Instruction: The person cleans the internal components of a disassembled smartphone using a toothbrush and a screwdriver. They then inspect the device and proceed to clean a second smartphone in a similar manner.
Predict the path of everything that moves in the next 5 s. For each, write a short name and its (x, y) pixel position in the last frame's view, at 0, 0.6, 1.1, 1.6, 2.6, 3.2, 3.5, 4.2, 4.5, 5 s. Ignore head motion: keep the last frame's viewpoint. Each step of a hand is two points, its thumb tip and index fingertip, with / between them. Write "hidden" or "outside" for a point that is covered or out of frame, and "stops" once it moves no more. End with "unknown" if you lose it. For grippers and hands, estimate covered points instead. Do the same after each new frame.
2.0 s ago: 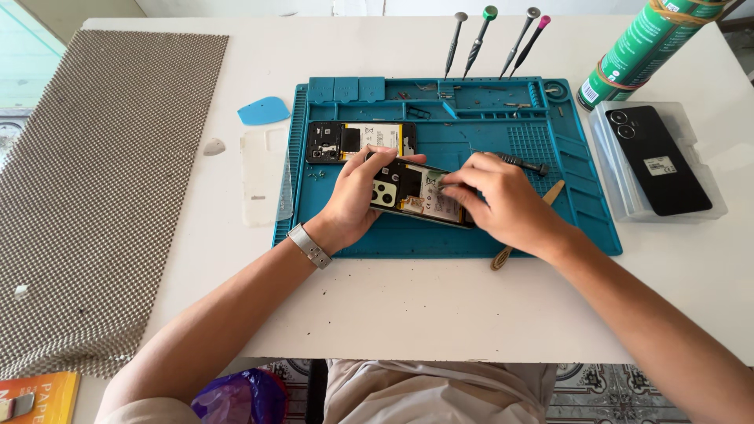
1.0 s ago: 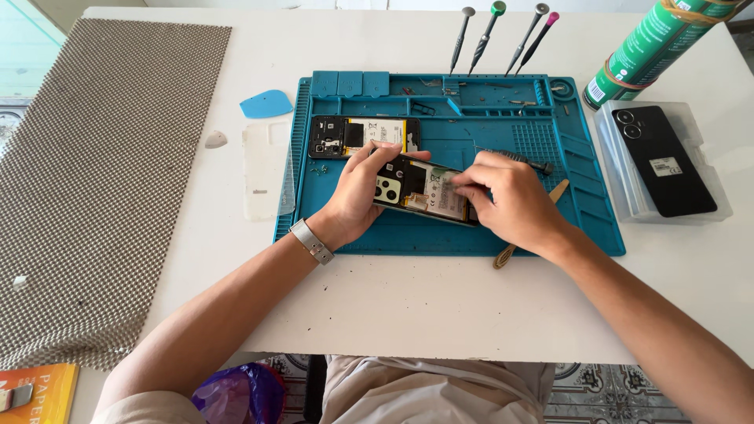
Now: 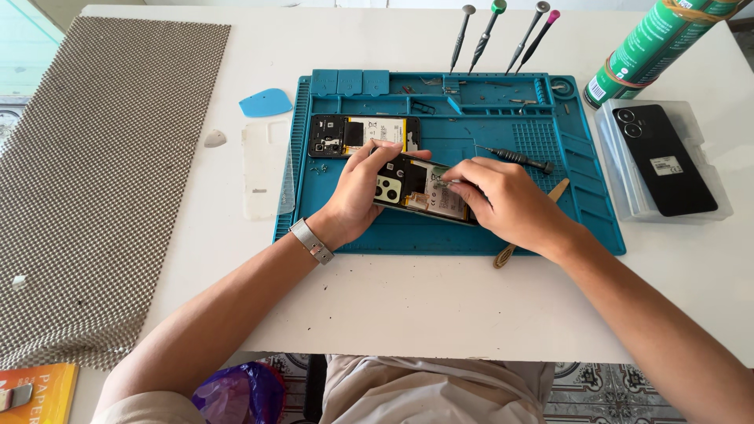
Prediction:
left hand: (394, 145)/(407, 150) (395, 144)/(406, 149) (404, 160)/(396, 154) (410, 171)/(397, 154) stops
right hand: (452, 190)/(449, 180) (475, 196)/(448, 181) (468, 196)/(443, 183) (467, 202)/(441, 184) (455, 200)/(438, 186) (468, 201)/(445, 188) (460, 192)/(444, 183) (456, 191)/(443, 185) (461, 190)/(447, 186) (463, 193)/(447, 189)

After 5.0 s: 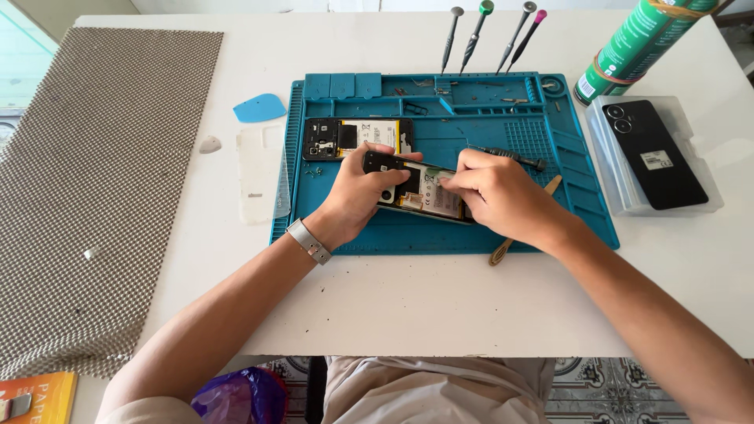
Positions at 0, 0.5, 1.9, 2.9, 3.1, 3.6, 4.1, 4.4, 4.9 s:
right hand: (457, 192)/(441, 189) (459, 188)/(443, 182) (448, 197)/(439, 192) (450, 189)/(438, 182) (449, 186)/(438, 182) (448, 199)/(441, 199) (449, 200)/(439, 196) (447, 203)/(437, 201) (453, 197)/(436, 196)

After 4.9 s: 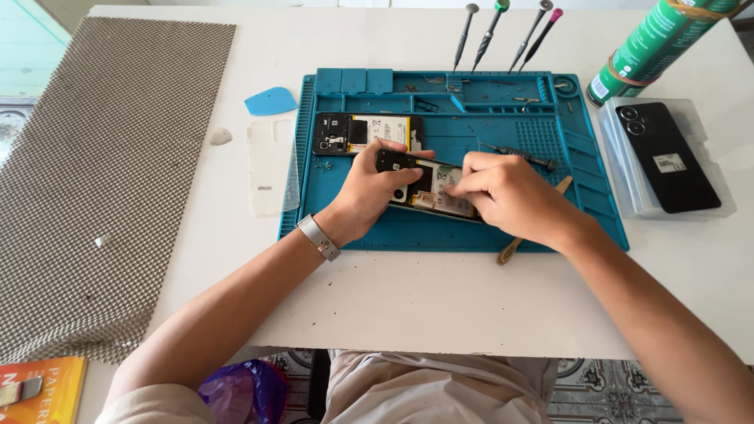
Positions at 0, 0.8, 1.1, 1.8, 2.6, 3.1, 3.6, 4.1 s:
opened smartphone with pale green camera block: (428, 186) (429, 187) (430, 185) (430, 194) (443, 197) stops
left hand: (417, 170)/(405, 154) (418, 168)/(405, 153) (418, 168)/(405, 153) (424, 174)/(408, 161) (429, 226)/(429, 173) (431, 224)/(432, 181) (433, 226)/(432, 192) (434, 225)/(433, 191)
right hand: (463, 196)/(447, 194) (463, 199)/(449, 197) (461, 193)/(450, 191) (499, 202)/(484, 197) (493, 199)/(489, 193) (495, 198)/(491, 194) (494, 198)/(489, 194) (480, 200)/(482, 198)

